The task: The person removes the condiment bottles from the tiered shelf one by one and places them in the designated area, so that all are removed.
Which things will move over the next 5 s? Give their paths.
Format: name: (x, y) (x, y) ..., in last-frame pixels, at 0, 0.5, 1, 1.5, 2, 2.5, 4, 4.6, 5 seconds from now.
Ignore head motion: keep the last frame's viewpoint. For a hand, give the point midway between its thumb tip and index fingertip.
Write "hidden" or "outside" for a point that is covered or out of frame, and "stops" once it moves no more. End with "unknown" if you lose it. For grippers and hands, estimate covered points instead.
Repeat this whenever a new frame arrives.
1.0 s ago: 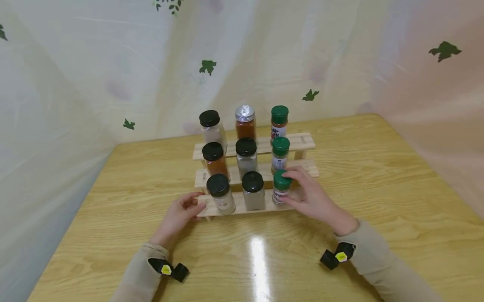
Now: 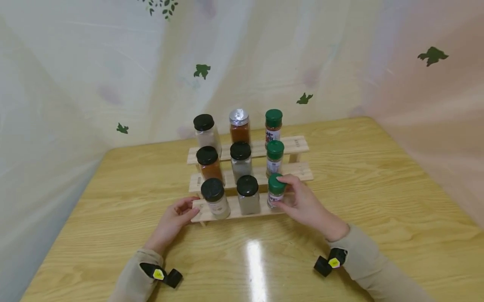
small green-capped spice bottle: (276, 191) (275, 192) (293, 179) (324, 158) (329, 154) (332, 148) (320, 151) stops
right hand: (277, 191) (275, 192) (294, 176) (328, 155) (332, 148) (334, 144) (320, 147) (325, 138) (331, 132)

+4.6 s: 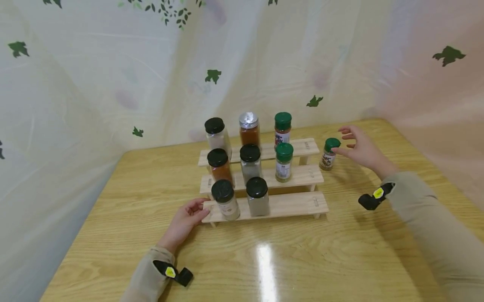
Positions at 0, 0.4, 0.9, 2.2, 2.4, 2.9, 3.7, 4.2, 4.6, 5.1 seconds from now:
right hand: (335, 140) (341, 134) (336, 139) (276, 185) (267, 189) (260, 199) stops

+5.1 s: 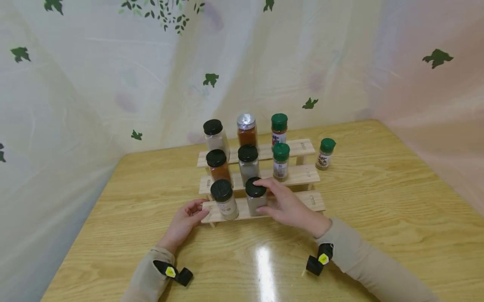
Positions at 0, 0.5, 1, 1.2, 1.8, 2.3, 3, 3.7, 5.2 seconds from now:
square black-lidded jar of grey powder: (256, 196) (265, 199) (294, 193) (302, 192) (331, 188) (342, 185) (354, 168) (352, 159) (345, 152)
right hand: (256, 196) (264, 198) (295, 193) (304, 192) (333, 188) (343, 185) (356, 164) (355, 156) (350, 150)

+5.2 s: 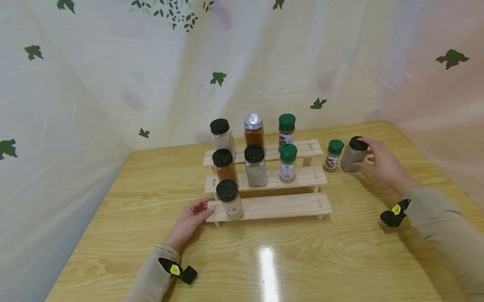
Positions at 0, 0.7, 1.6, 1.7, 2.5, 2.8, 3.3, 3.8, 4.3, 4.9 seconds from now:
right hand: (358, 152) (368, 156) (349, 167) (345, 168) (298, 183) (277, 189) (253, 194) (237, 196) (231, 199) (229, 199)

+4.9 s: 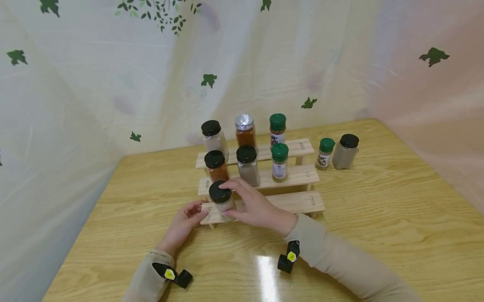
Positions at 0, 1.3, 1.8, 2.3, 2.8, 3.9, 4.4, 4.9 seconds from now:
round black-capped labeled spice bottle: (223, 200) (223, 201) (232, 196) (255, 197) (278, 196) (304, 193) (321, 188) (340, 184)
right hand: (223, 201) (222, 200) (231, 197) (256, 198) (280, 198) (306, 193) (323, 189) (343, 182)

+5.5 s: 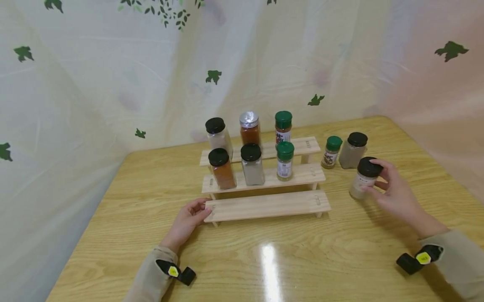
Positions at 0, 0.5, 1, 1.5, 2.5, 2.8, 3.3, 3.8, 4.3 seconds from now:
round black-capped labeled spice bottle: (365, 178) (382, 166) (381, 158) (378, 152) (378, 148) stops
right hand: (368, 175) (386, 158) (386, 150) (384, 146) (382, 142) (383, 139) (389, 128) (351, 137) (322, 142)

